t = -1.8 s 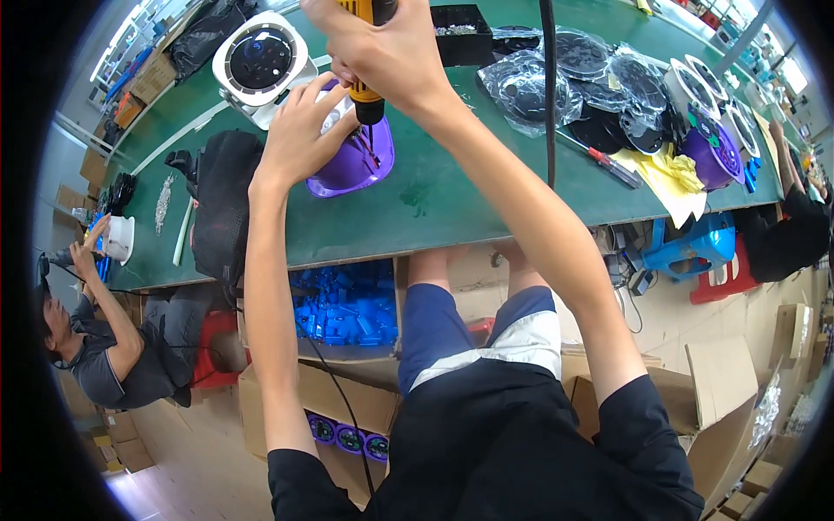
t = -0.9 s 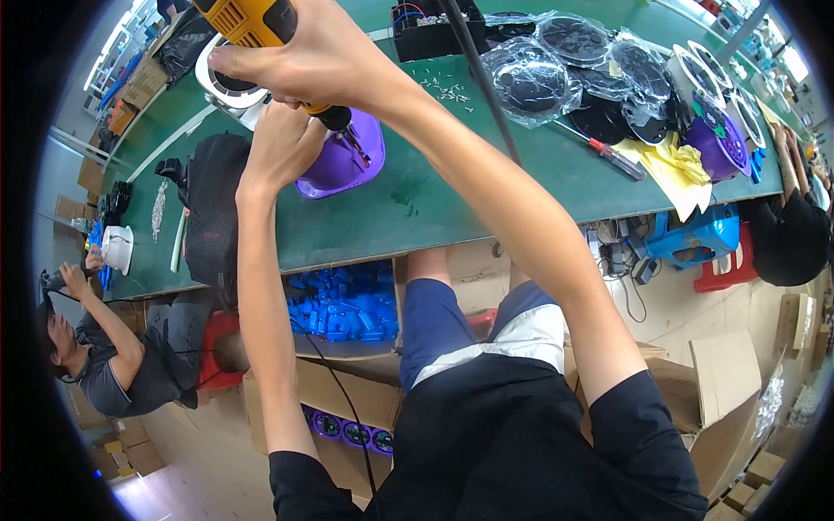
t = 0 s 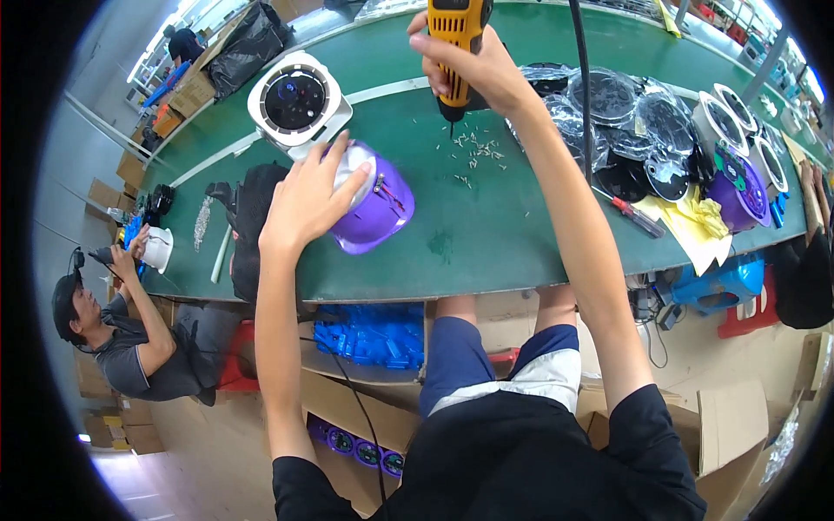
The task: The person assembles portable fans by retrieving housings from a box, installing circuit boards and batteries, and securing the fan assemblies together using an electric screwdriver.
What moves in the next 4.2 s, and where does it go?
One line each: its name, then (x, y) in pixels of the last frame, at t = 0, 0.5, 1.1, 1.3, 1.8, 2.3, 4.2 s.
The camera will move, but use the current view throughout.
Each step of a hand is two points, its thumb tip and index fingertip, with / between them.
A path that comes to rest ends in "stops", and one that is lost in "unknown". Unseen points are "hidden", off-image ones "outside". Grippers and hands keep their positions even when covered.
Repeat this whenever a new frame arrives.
yellow electric screwdriver: (456, 36) (493, 47) (507, 51) (490, 56) (530, 32) (490, 11) (589, 105)
purple fan housing: (366, 198) (348, 213) (346, 210) (347, 208) (399, 96) (539, 40) (539, 40)
left hand: (370, 169)/(348, 133) (350, 235)/(303, 160) (353, 261)/(283, 190) (363, 256)/(284, 202) (410, 130)/(345, 82) (381, 82)/(371, 64) (442, 124)/(448, 117)
right hand: (404, 45)/(406, 41) (434, 49)/(432, 45) (450, 48)/(447, 46) (440, 54)/(438, 53) (471, 48)/(470, 47) (472, 59)/(468, 57) (510, 153)/(520, 105)

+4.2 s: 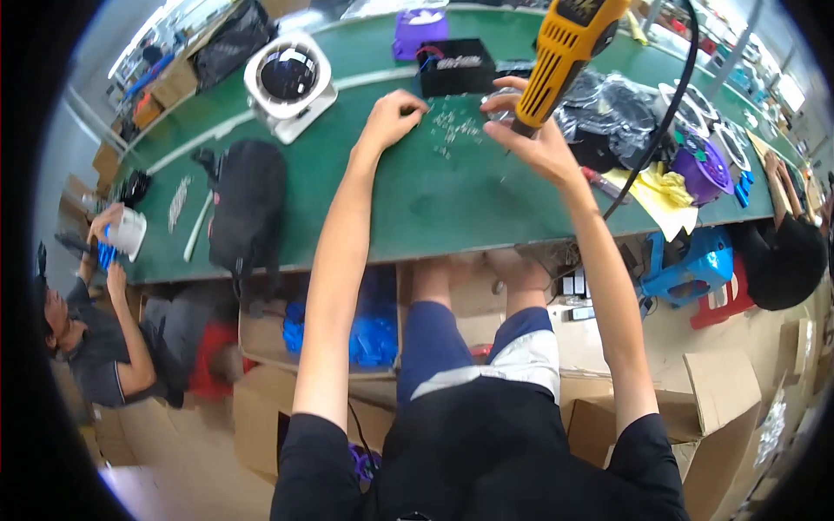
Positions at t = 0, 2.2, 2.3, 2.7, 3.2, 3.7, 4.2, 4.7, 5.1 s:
yellow electric screwdriver: (560, 55) hidden hidden (528, 41) (528, 41) (528, 41) (566, 74) (478, 2) (400, 25)
purple fan housing: hidden hidden hidden hidden (271, 459) (351, 186) (382, 171) (390, 164) (397, 176)
green circuit board: hidden hidden hidden hidden (270, 454) (342, 172) (381, 158) (390, 155) (398, 167)
left hand: (420, 114)/(425, 108) (450, 387)/(446, 379) (495, 369)/(490, 357) (440, 353)/(434, 338) (252, 478)/(240, 464) (294, 209)/(298, 194) (332, 200)/(310, 170) (378, 212)/(332, 154) (384, 221)/(326, 160)
right hand: (488, 127)/(496, 87) (507, 172)/(510, 156) (527, 178)/(522, 168) (526, 192)/(521, 185) (532, 225)/(530, 220) (533, 238)/(531, 229) (529, 70)/(498, 18) outside outside

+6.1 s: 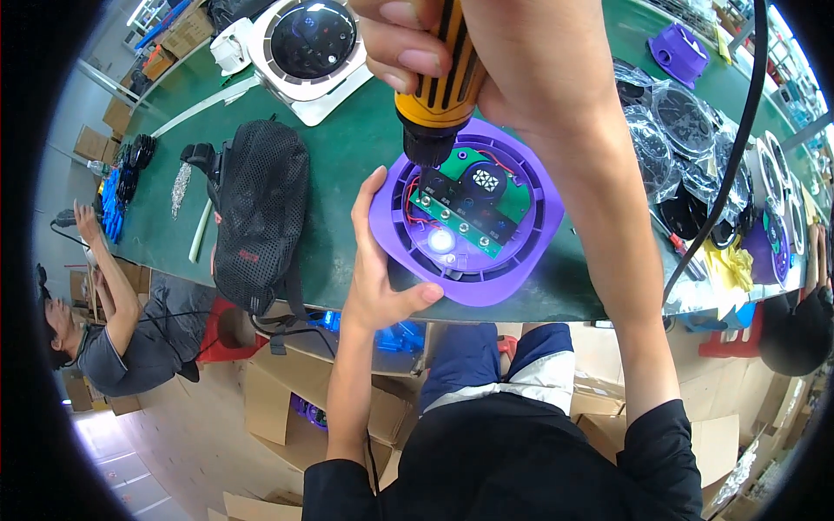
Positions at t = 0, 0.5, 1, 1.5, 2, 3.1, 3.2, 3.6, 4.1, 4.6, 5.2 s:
yellow electric screwdriver: (443, 68) (425, 70) (404, 57) outside (683, 7) (599, 9) (599, 9) outside outside (648, 5) (690, 22)
purple fan housing: (467, 212) (464, 212) (457, 211) (454, 210) (452, 210) (449, 215) (448, 215) (447, 214) (465, 212) (467, 214) (474, 205)
green circuit board: (469, 201) (467, 201) (456, 198) (449, 197) (450, 200) (450, 200) (450, 200) (450, 200) (455, 199) (457, 203) (467, 190)
left hand: (450, 290)/(366, 170) (447, 291)/(364, 171) (434, 283)/(359, 169) (394, 208)/(391, 189) (461, 128)/(451, 119) (434, 134)/(452, 127) (434, 134)/(453, 126) (449, 124)/(451, 125) (478, 183)/(469, 159) (480, 129)/(464, 116) (480, 231)/(475, 155)

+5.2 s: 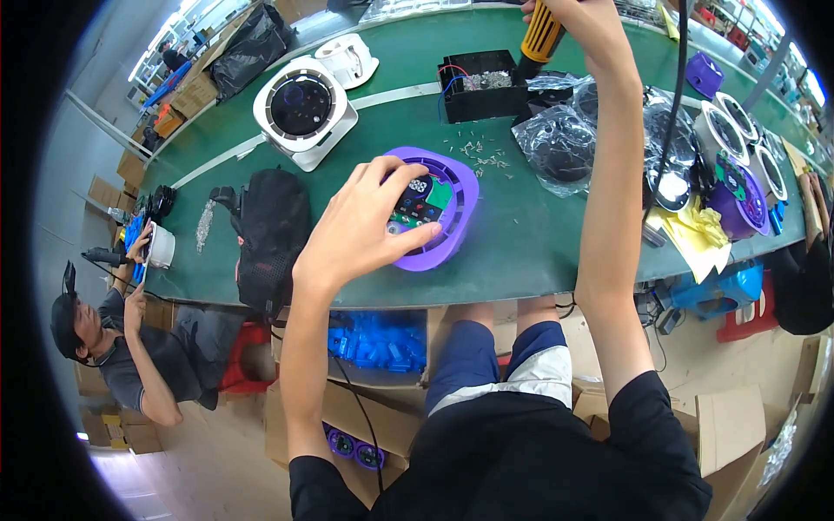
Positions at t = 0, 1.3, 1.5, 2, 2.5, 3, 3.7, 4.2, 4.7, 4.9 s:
yellow electric screwdriver: (547, 20) (553, 105) stops
purple fan housing: (422, 208) (406, 213) (406, 213) (406, 213) (406, 213) (406, 213) (406, 213) (407, 212) (400, 221) (401, 216)
green circuit board: (420, 201) (375, 135) (363, 137) (380, 130) (379, 136) (368, 133) (343, 138) (405, 173) (408, 199) (406, 213)
blue battery: hidden (400, 188) (400, 188) (400, 188) (400, 188) (400, 188) (394, 183) (442, 380) hidden hidden
left hand: (430, 228)/(419, 173) (337, 107)/(391, 101) (315, 108)/(389, 103) (331, 91)/(390, 101) (385, 174)/(381, 125) (373, 148)/(370, 120) (354, 147)/(346, 129) (397, 186)/(409, 153) (409, 242)/(403, 180) (412, 261)/(410, 199)
right hand: outside (473, 215)/(506, 224) (428, 193)/(435, 186) (392, 149)/(409, 145) (399, 144)/(402, 133) (402, 148)/(404, 148) (407, 113)/(402, 118) (425, 342)/(428, 345) (410, 373)/(403, 364) (456, 344)/(448, 339)

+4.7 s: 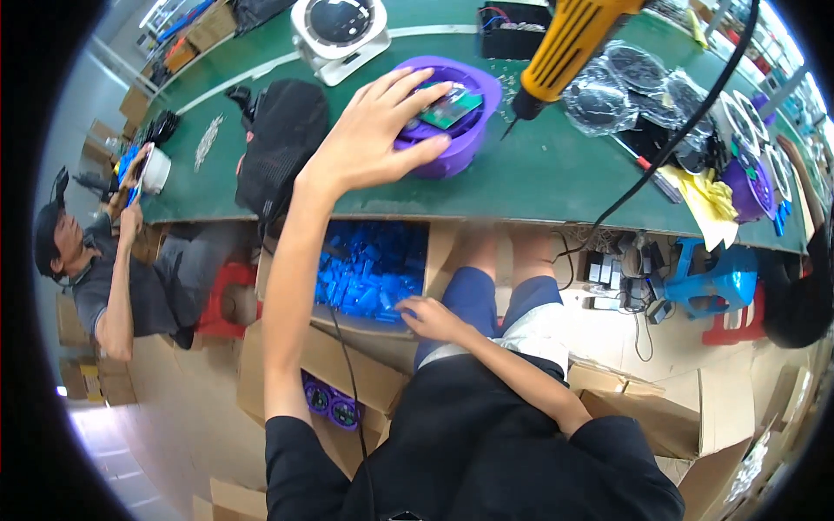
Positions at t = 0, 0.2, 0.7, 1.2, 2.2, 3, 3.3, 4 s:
yellow electric screwdriver: (573, 33) (573, 33) (573, 33) (573, 33) (573, 33) outside outside (508, 6)
purple fan housing: (440, 117) (443, 112) (436, 85) (452, 112) (430, 110) (440, 91) (439, 81) (443, 79)
left hand: (441, 148)/(445, 87) (440, 170)/(452, 101) (371, 55)/(399, 66) (398, 111)/(395, 146) (437, 108)/(421, 24) (435, 107)/(443, 42) (421, 84)/(417, 44) (444, 99)/(462, 33)
right hand: (403, 317)/(396, 307) (462, 284)/(454, 278) (462, 183)/(489, 120) (437, 138)/(472, 84) (566, 518)/(572, 514) outside outside outside

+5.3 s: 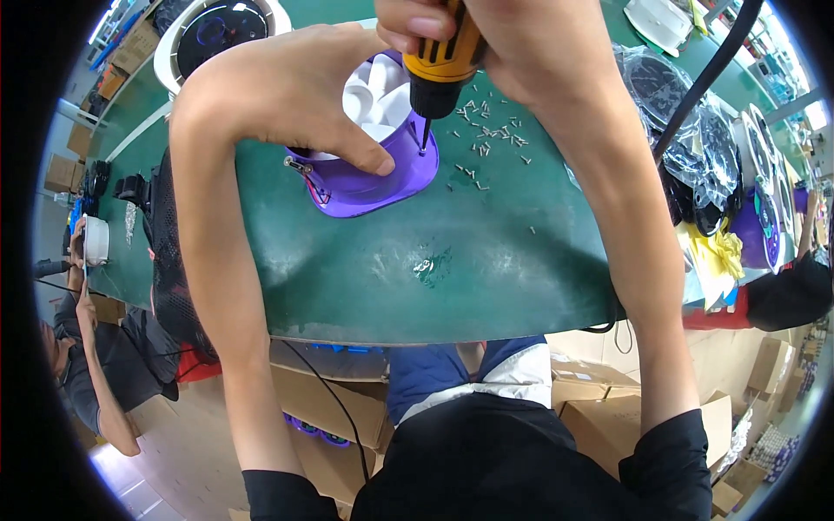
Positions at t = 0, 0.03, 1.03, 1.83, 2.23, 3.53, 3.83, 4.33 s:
yellow electric screwdriver: (450, 33) (448, 31) outside (440, 15) (438, 22) outside (430, 10) (432, 12)
purple fan housing: (369, 143) (369, 142) (383, 129) (376, 133) (380, 132) (362, 121) stops
left hand: (373, 170)/(385, 60) (371, 171)/(384, 61) (368, 173)/(408, 34) (373, 157)/(374, 39) (378, 155)/(376, 52) (361, 143)/(390, 19) (350, 137)/(363, 31) (354, 134)/(374, 30)

